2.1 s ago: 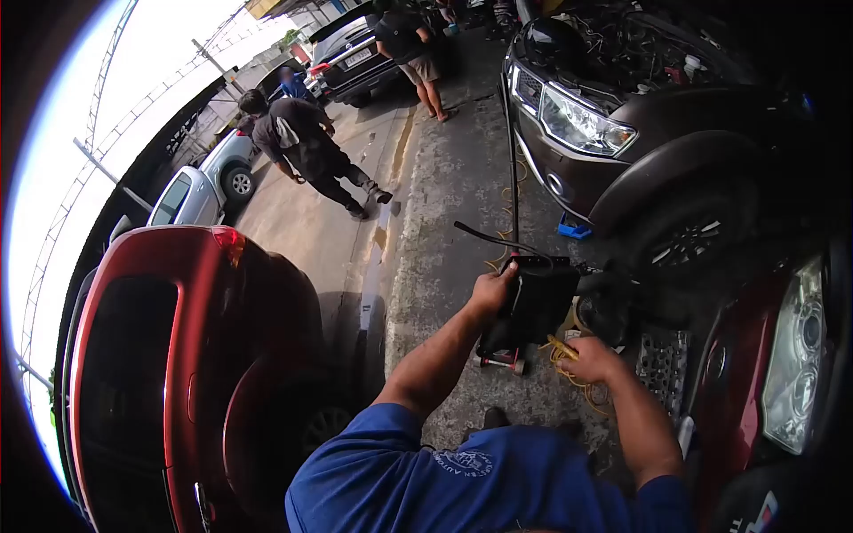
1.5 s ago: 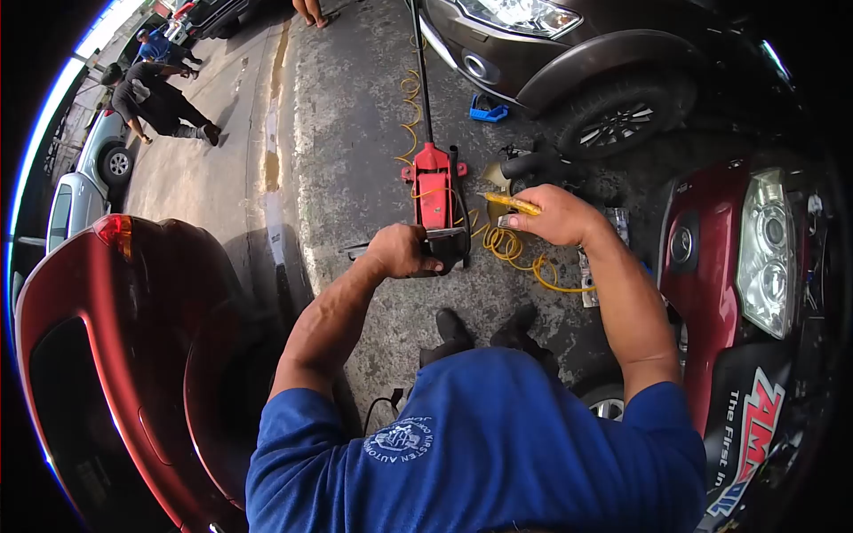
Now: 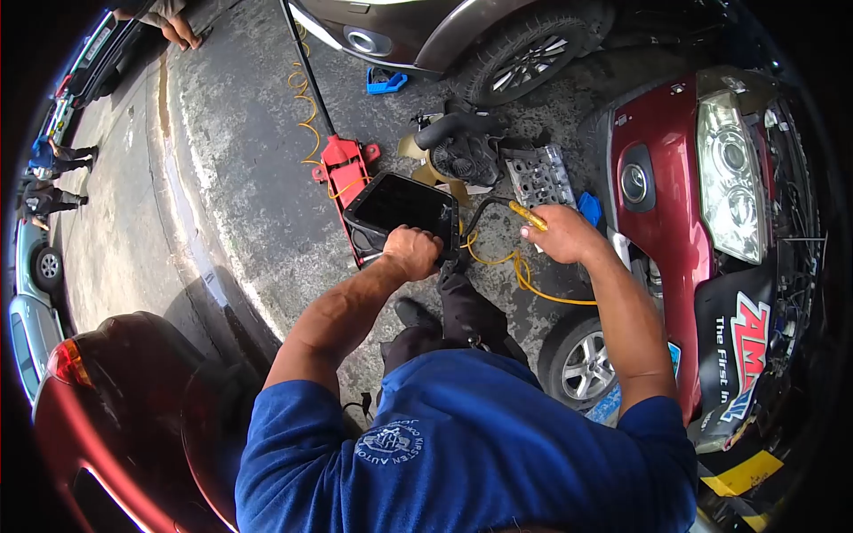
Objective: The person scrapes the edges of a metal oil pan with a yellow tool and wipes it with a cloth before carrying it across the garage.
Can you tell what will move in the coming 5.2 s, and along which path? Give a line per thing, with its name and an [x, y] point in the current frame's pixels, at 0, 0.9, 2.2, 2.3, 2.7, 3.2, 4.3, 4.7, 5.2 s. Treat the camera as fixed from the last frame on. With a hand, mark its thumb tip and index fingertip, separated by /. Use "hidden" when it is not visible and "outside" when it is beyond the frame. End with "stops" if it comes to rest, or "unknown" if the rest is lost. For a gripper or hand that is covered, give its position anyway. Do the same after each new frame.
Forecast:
black metal oil pan: [404, 213] [463, 156] [374, 200] [379, 224] [364, 236] [361, 226] [357, 213] stops
yellow air blow gun with coiled hose: [528, 216] [513, 123] [342, 257] [316, 224] [328, 212] [380, 140] [351, 297] [365, 277] [367, 287]
left hand: [436, 273]/[429, 250] [480, 212]/[468, 190] [362, 262]/[338, 240] [356, 270]/[332, 244] [344, 280]/[321, 251] [337, 281]/[314, 255] [338, 267]/[319, 247] [333, 265]/[308, 242] [329, 276]/[312, 253]
right hand: [524, 231]/[537, 231] [514, 145]/[505, 124] [357, 267]/[353, 253] [325, 243]/[330, 229] [335, 229]/[347, 217] [375, 160]/[390, 152] [372, 303]/[373, 289] [377, 290]/[386, 274] [383, 299]/[388, 284]

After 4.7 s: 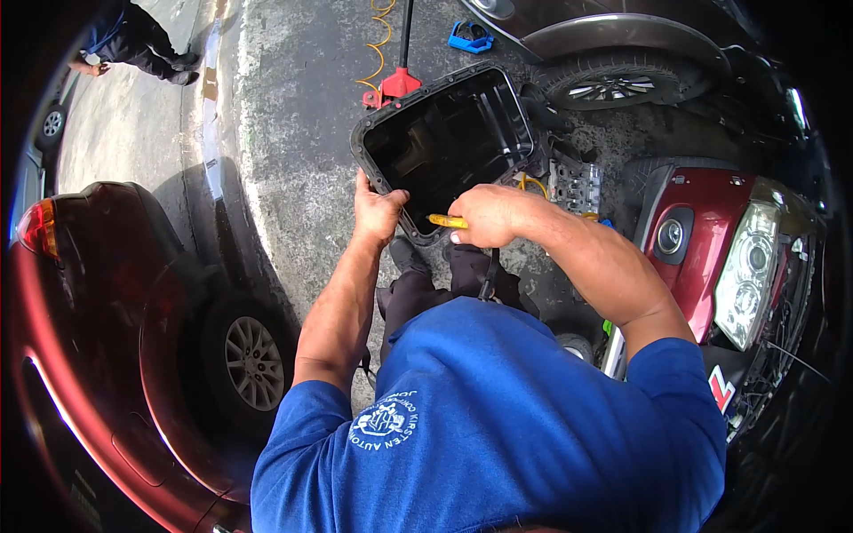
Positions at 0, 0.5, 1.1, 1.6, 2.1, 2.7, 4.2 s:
black metal oil pan: [446, 147] [448, 147] [467, 141] [461, 148] [459, 154] [466, 151] [472, 166]
yellow air blow gun with coiled hose: [448, 221] [447, 232] [397, 177] [437, 148] [470, 135] [478, 195] [473, 173]
left hand: [405, 194]/[385, 161] [395, 204]/[383, 173] [403, 203]/[396, 178] [408, 202]/[394, 172] [416, 198]/[400, 166] [420, 195]/[404, 164] [437, 208]/[417, 179]
right hand: [460, 239]/[469, 226] [463, 251]/[467, 237] [417, 201]/[422, 190] [445, 168]/[455, 157] [469, 153]/[480, 145] [487, 212]/[490, 201] [485, 186]/[490, 173]

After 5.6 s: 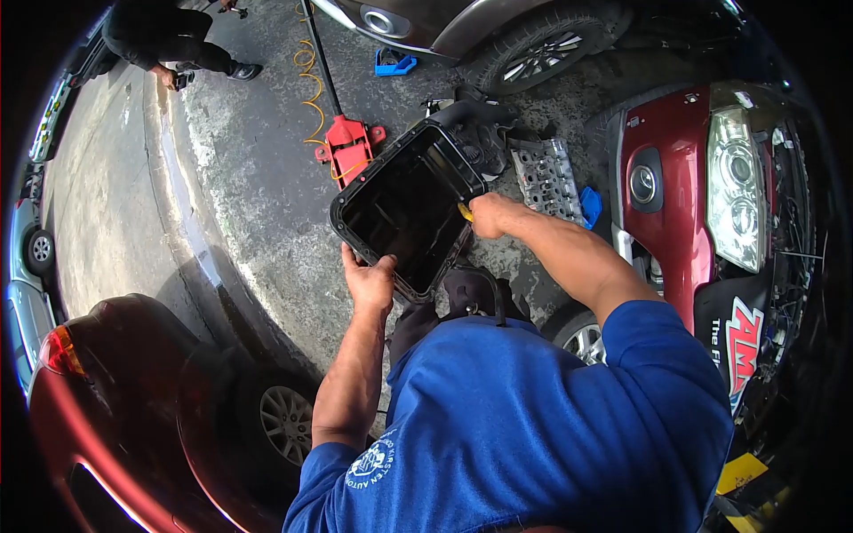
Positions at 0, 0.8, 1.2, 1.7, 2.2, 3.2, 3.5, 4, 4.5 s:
black metal oil pan: [408, 209] [413, 211] [405, 211] [393, 218] [378, 221] [340, 241] [344, 242] [348, 234] [352, 229]
yellow air blow gun with coiled hose: [465, 212] [482, 216] [429, 188] [477, 213] [465, 247] [432, 223] [404, 302] [414, 264] [401, 256]
left hand: [392, 257]/[357, 232] [393, 259]/[361, 229] [390, 259]/[355, 234] [367, 269]/[344, 248] [347, 274]/[328, 253] [330, 300]/[297, 271] [334, 302]/[299, 272] [336, 296]/[300, 265] [338, 292]/[307, 264]
right hand: [479, 228]/[480, 221] [497, 230]/[497, 222] [442, 202]/[441, 189] [492, 219]/[492, 207] [481, 261]/[479, 250] [437, 246]/[446, 235] [417, 318]/[422, 305] [426, 281]/[433, 266] [414, 273]/[419, 258]

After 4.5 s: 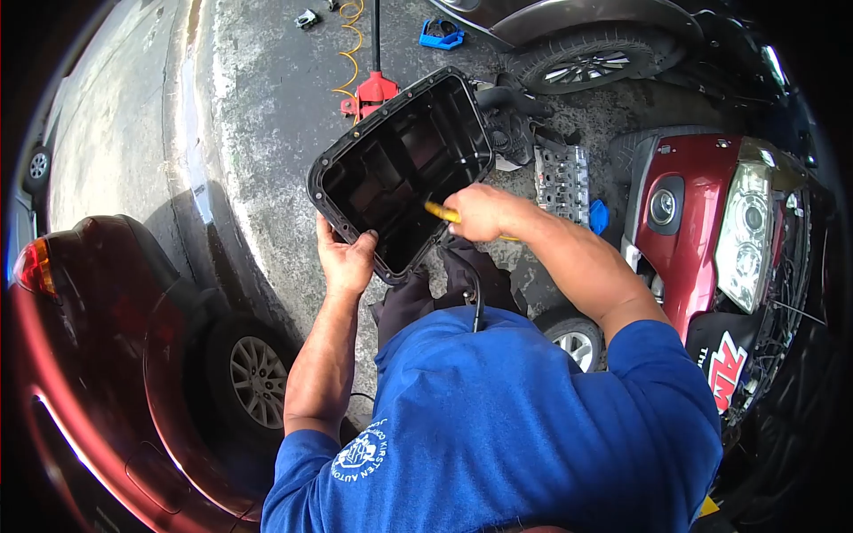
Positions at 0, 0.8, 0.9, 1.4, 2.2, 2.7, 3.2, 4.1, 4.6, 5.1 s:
black metal oil pan: [401, 171] [408, 185] [401, 186] [396, 200] [409, 197] [376, 153] [378, 159] stops
yellow air blow gun with coiled hose: [443, 212] [439, 177] [461, 157] [465, 218] [448, 257] [421, 211] [410, 201] [411, 161] [421, 156] [441, 155]
left hand: [370, 234]/[341, 198] [380, 236]/[355, 207] [378, 237]/[339, 210] [362, 233]/[341, 214] [390, 217]/[370, 209] [373, 182]/[365, 183] [384, 193]/[377, 192] [409, 180]/[409, 163] [426, 176]/[432, 156] [423, 174]/[425, 147]
right hand: [454, 232]/[459, 218] [448, 198]/[453, 180] [460, 176]/[470, 161] [480, 241]/[476, 227] [462, 275]/[460, 264] [428, 220]/[429, 218] [412, 204]/[414, 203] [414, 167]/[419, 167] [427, 163]/[427, 164] [446, 167]/[454, 164]

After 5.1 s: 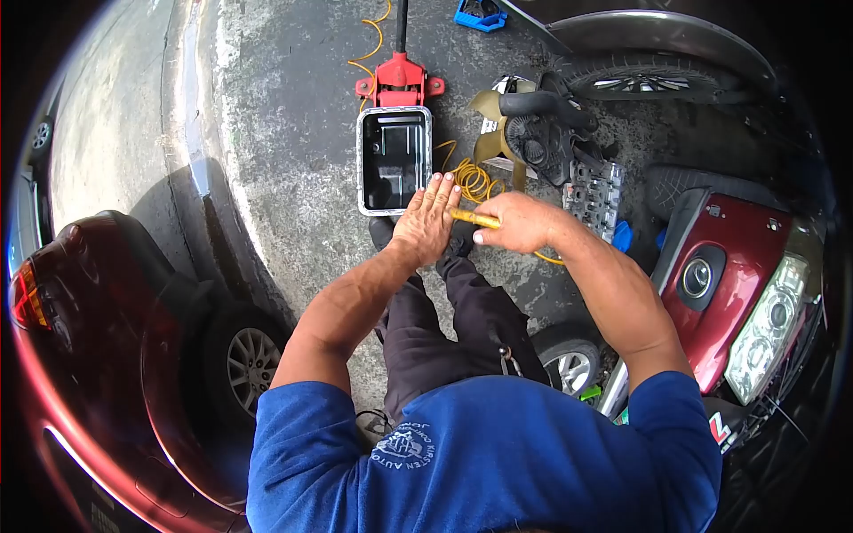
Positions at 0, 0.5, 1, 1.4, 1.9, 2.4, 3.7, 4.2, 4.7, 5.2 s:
yellow air blow gun with coiled hose: [475, 219] [445, 332] [484, 233] [521, 191] [561, 253] [552, 224] [560, 263] [566, 260] [590, 195] [562, 159]
left hand: [447, 222]/[453, 186] [441, 217]/[439, 176] [430, 186]/[438, 193] [511, 217]/[520, 184] [532, 266]/[536, 253] [524, 239]/[526, 227] [530, 273]/[535, 264] [536, 273]/[546, 266] [603, 222]/[585, 186] [444, 204]/[431, 211]
right hand: [479, 241]/[488, 230] [461, 354]/[441, 331] [475, 247]/[486, 237] [585, 142]/[538, 157] [560, 214]/[569, 203] [556, 238]/[546, 215] [587, 236]/[591, 233] [580, 243]/[579, 241] [548, 239]/[553, 220] [564, 182]/[568, 175]

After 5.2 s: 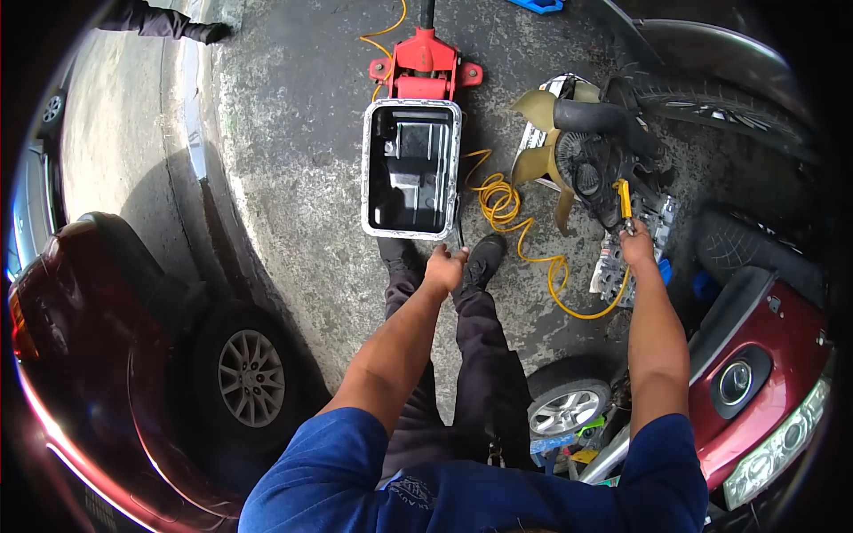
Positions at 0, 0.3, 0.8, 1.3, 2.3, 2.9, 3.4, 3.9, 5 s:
black metal oil pan: [411, 169] [409, 169] [416, 230] [421, 343] outside hidden hidden hidden hidden
yellow air blow gun with coiled hose: [624, 201] [638, 188] [650, 254] [650, 254] [650, 254] [650, 254] hidden hidden hidden
left hand: [464, 246]/[447, 248] [459, 222]/[454, 232] [428, 331]/[433, 344] [228, 375]/[239, 369] unknown
right hand: [620, 231]/[626, 222] [627, 219]/[645, 209] [460, 310]/[454, 258] [534, 412]/[542, 411] unknown

